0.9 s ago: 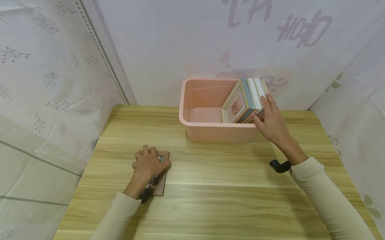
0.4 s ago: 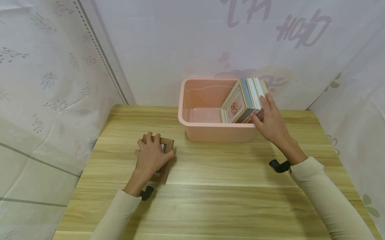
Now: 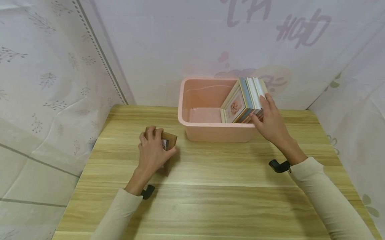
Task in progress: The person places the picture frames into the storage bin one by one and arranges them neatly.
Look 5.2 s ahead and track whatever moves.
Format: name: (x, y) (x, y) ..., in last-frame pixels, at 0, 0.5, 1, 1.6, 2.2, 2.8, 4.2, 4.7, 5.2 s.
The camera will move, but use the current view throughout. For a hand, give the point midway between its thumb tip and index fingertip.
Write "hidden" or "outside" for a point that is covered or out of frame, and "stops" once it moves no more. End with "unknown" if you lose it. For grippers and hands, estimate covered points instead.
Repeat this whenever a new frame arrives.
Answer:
brown wooden picture frame: (161, 151) (163, 149) (164, 140) (164, 116) (170, 98) (181, 80) (215, 83) (221, 89) (224, 93)
left hand: (164, 139) (167, 143) (169, 131) (171, 107) (177, 88) (189, 73) (222, 79) (228, 85) (230, 88)

